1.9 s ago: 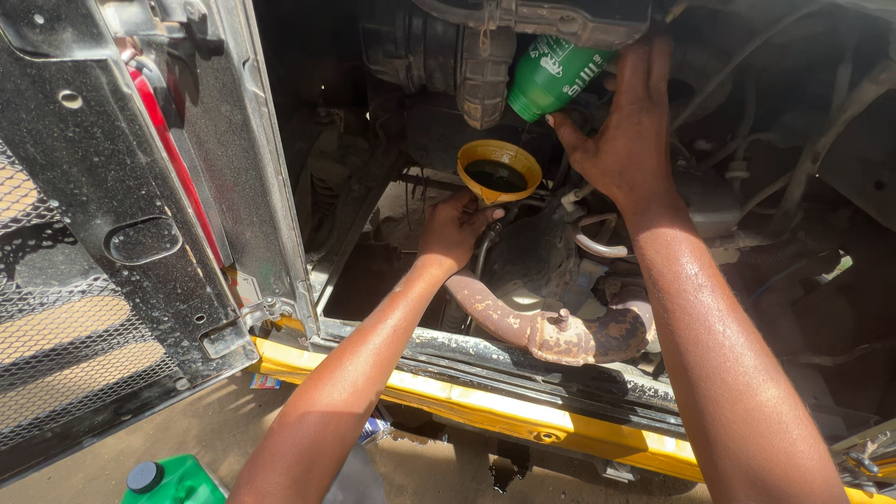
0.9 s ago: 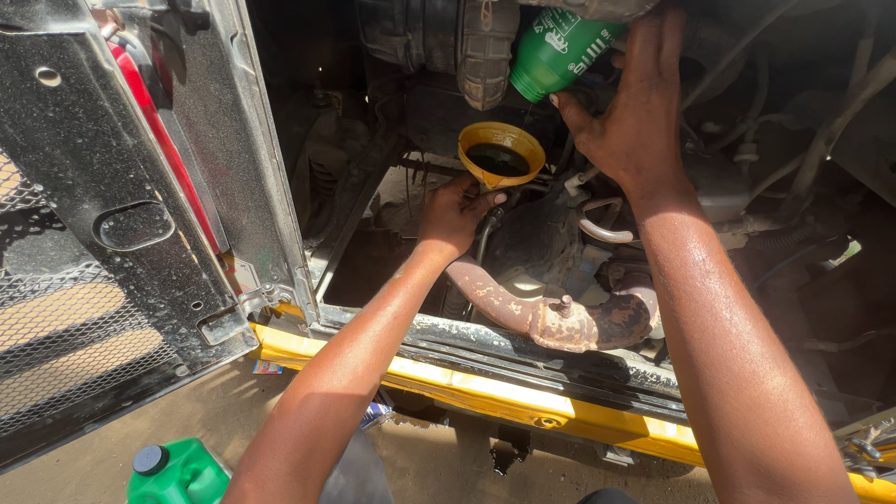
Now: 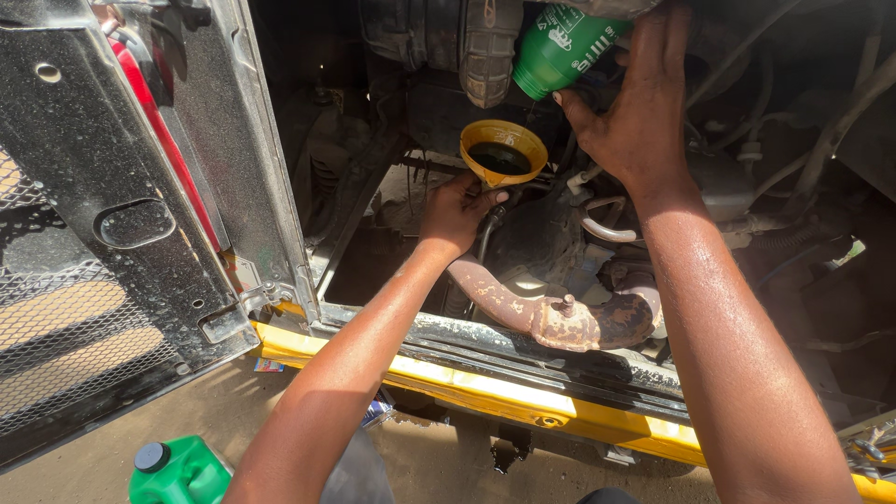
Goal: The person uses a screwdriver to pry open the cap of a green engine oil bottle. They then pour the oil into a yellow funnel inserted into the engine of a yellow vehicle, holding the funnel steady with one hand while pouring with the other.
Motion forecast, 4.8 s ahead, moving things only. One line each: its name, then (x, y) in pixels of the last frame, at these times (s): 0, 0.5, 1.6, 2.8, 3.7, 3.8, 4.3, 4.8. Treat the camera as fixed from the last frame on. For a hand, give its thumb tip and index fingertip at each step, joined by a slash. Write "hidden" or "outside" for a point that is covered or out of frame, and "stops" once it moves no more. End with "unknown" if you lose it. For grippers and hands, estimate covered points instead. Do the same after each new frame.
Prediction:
right hand: (561, 96)/(626, 8) (565, 99)/(628, 7) (557, 94)/(630, 1) (560, 95)/(633, 2) (563, 99)/outside (561, 97)/outside (561, 95)/(634, 1) (563, 96)/outside

